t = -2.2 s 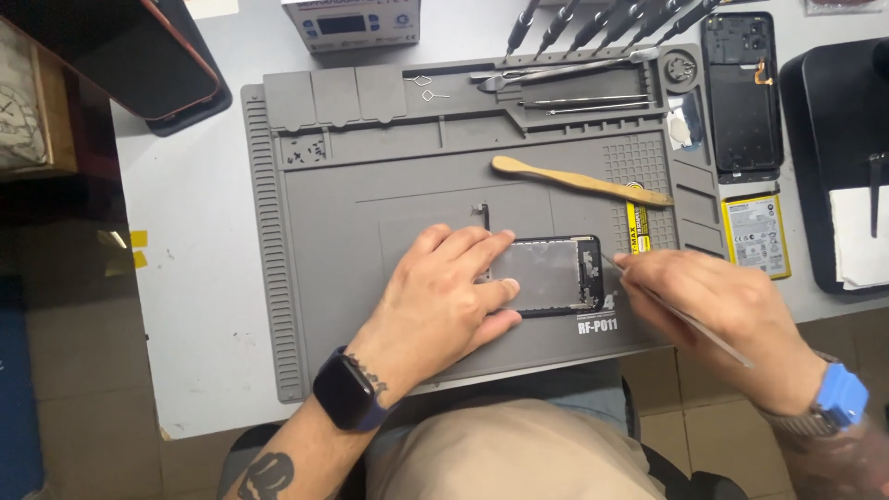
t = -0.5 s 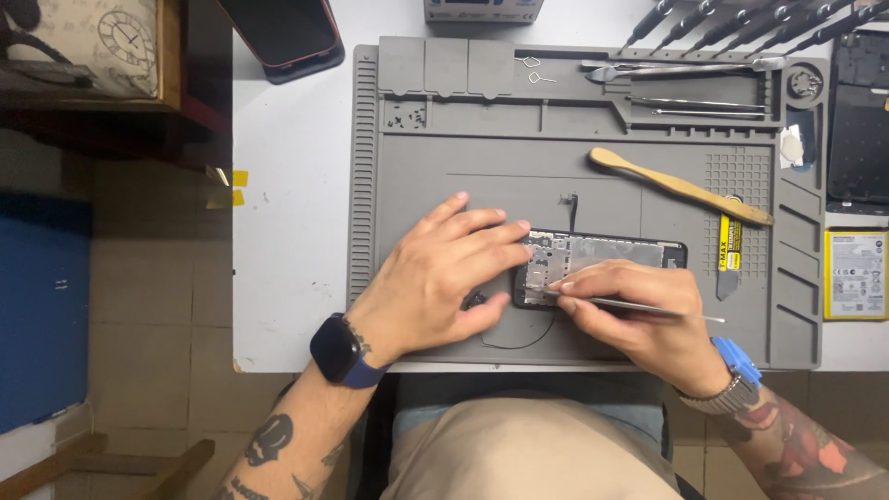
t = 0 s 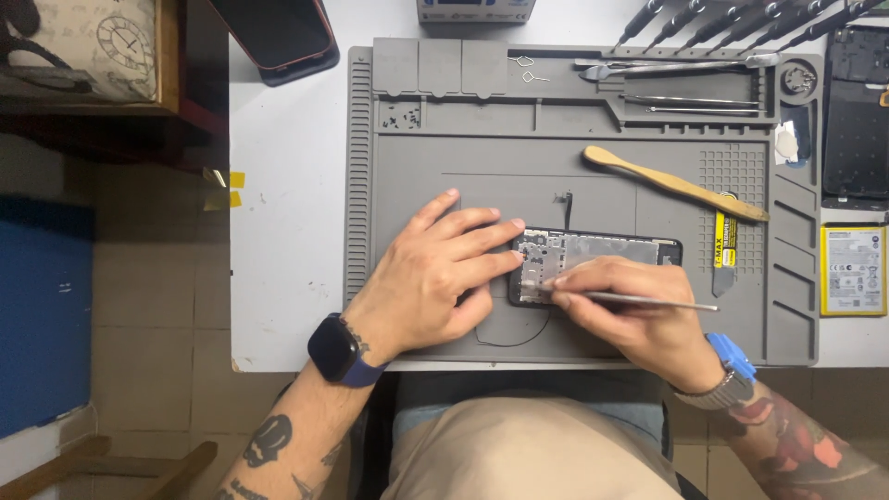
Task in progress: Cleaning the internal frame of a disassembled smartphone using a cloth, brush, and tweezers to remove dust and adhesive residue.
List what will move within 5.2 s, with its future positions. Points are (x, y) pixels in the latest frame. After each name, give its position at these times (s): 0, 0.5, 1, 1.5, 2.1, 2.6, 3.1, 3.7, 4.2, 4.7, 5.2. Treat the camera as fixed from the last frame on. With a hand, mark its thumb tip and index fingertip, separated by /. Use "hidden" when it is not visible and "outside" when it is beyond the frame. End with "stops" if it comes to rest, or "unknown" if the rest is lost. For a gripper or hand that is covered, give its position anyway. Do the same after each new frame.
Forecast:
metal tweezers: (625, 299) (625, 297) (625, 300) (621, 317) (628, 283) (647, 284) (628, 280) (624, 279) (625, 278) (632, 273) (642, 275)
left hand: (484, 279)/(515, 262) (489, 280)/(518, 240) (492, 278)/(517, 252) (494, 276)/(516, 261) (499, 291)/(526, 271) (506, 298)/(526, 253) (506, 297)/(523, 251) (499, 296)/(521, 250) (504, 295)/(523, 251) (512, 299)/(523, 261) (510, 298)/(526, 259)
right hand: (559, 300)/(558, 291) (561, 295)/(561, 287) (563, 297)/(559, 289) (562, 316)/(561, 306) (558, 304)/(558, 298) (575, 298)/(584, 293) (556, 295)/(570, 294) (555, 294)/(568, 294) (556, 293)/(571, 293) (562, 290)/(583, 296) (567, 292)/(585, 296)

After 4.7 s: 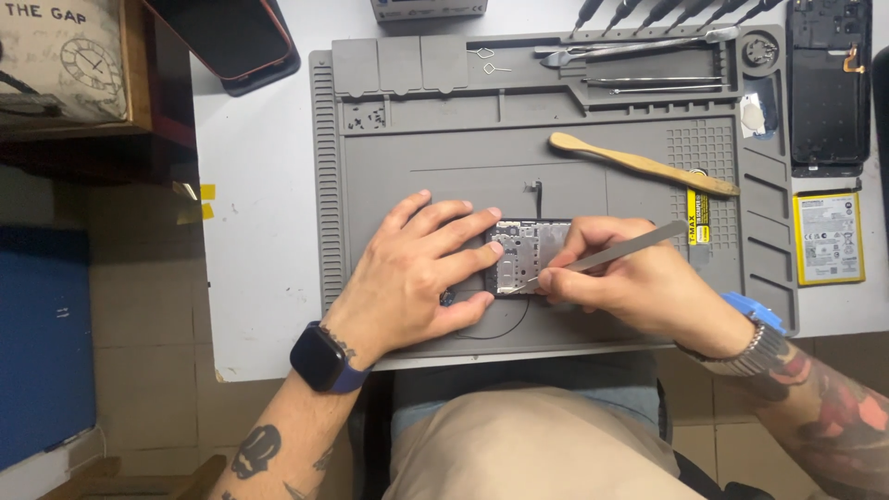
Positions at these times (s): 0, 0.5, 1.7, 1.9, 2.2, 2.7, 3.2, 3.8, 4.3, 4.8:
metal tweezers: (601, 257) (611, 258) (683, 259) (770, 258) (804, 251) (711, 36) (632, 59) stops
left hand: (490, 292)/(497, 253) (487, 291)/(500, 250) (491, 288)/(499, 252) (490, 286)/(496, 252) (490, 289)/(501, 250) (490, 290)/(504, 228) (490, 291)/(502, 228) (494, 293)/(506, 224) (499, 285)/(509, 215) (489, 244)/(504, 226)
right hand: (538, 279)/(559, 283) (543, 281)/(561, 283) (611, 282)/(637, 288) (686, 283)/(711, 290) (712, 272)/(724, 269) (748, 64)/(741, 57) (669, 83)/(655, 77) outside outside outside

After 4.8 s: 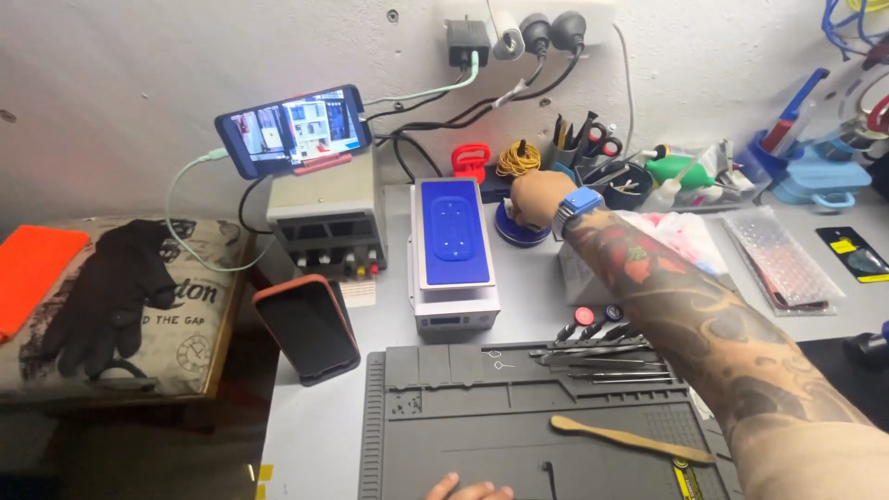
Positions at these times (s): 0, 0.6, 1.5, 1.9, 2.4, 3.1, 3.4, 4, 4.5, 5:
small gray cleaning cloth: (514, 211) (526, 464) outside outside outside outside outside outside outside outside
left hand: outside/(514, 484) outside outside stops
right hand: (518, 218)/(521, 211) (535, 480)/(532, 462) outside outside outside outside outside outside outside outside

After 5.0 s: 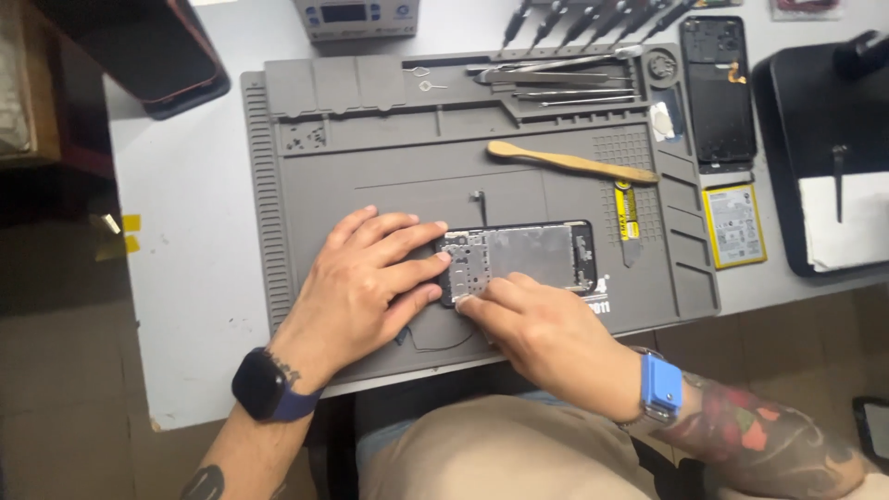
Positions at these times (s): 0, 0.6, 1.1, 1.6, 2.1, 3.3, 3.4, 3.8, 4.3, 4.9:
bamboo toothbrush: (572, 162) (572, 162) (572, 162) (572, 162) (577, 158) (535, 280) (535, 264) (538, 294) (556, 278) (587, 260)
small gray cleaning cloth: (463, 301) (534, 294) outside outside hidden hidden hidden hidden hidden hidden
left hand: (438, 287)/(446, 264) (438, 290)/(448, 266) (440, 292)/(453, 252) (439, 283)/(446, 246) (448, 309)/(428, 217) (428, 290)/(432, 232) (426, 291)/(432, 232) (425, 289)/(433, 242) (443, 300)/(432, 225) (441, 300)/(432, 228)
right hand: (492, 325)/(461, 305) (567, 319)/(532, 296) outside outside (575, 191)/(585, 159) (564, 283)/(543, 273) (563, 270)/(542, 256) (564, 299)/(543, 286) (583, 282)/(559, 271) (617, 265)/(595, 252)

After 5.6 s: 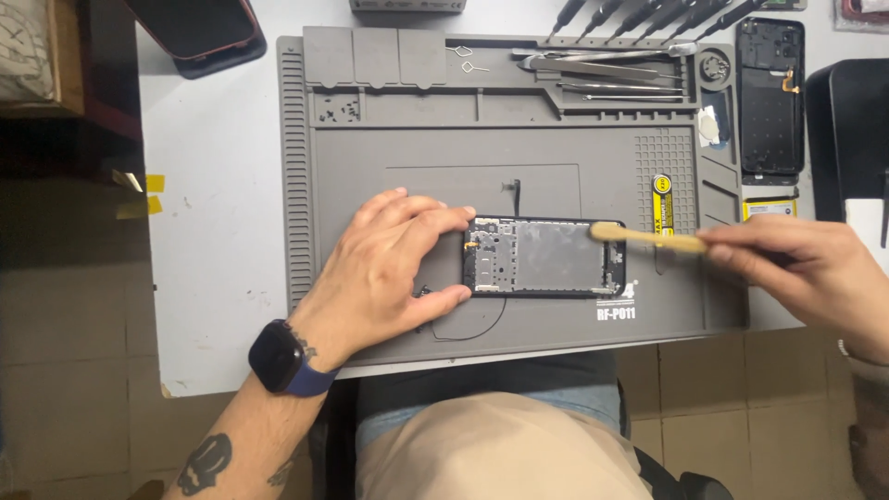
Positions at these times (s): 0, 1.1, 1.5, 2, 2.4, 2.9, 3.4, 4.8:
bamboo toothbrush: (686, 243) (682, 251) (610, 223) (578, 218) (642, 223) (708, 282) (551, 286) (600, 264)
left hand: (466, 291)/(464, 220) (465, 291)/(464, 220) (469, 296)/(468, 198) (473, 295)/(469, 191) (465, 293)/(464, 192) (463, 291)/(462, 206) (445, 269)/(469, 201) (464, 284)/(466, 190)
right hand: (721, 260)/(704, 238) (712, 263)/(696, 250) (641, 237)/(622, 216) (610, 223)/(591, 208) (674, 236)/(655, 215) (743, 294)/(715, 279) (581, 297)/(558, 278) (645, 274)/(618, 253)

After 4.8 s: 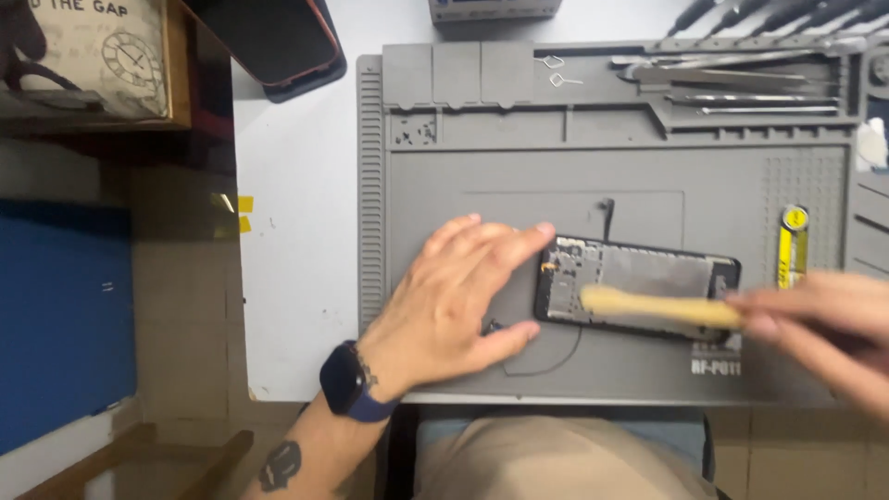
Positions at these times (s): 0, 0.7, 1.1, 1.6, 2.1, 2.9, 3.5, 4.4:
smartphone internal frame: (636, 289) (635, 284) (631, 281) (665, 238) (599, 174) (578, 133) (568, 150) (556, 153)
bamboo toothbrush: (699, 312) (716, 271) (660, 309) (707, 309) (598, 240) (695, 64) (640, 131) (777, 28)
left hand: (535, 327)/(544, 233) (537, 330)/(531, 224) (502, 314)/(497, 241) (511, 220)/(526, 161) (490, 124)/(631, 70) (500, 2)/(674, 47) (499, 37)/(625, 19) (481, 37)/(611, 12)
right hand: (759, 333)/(723, 302) (695, 325)/(749, 265) (645, 356)/(672, 232) (651, 305)/(707, 250) (565, 251)/(658, 196) (755, 112)/(734, 49) (721, 146)/(661, 113) (870, 69)/(831, 7)

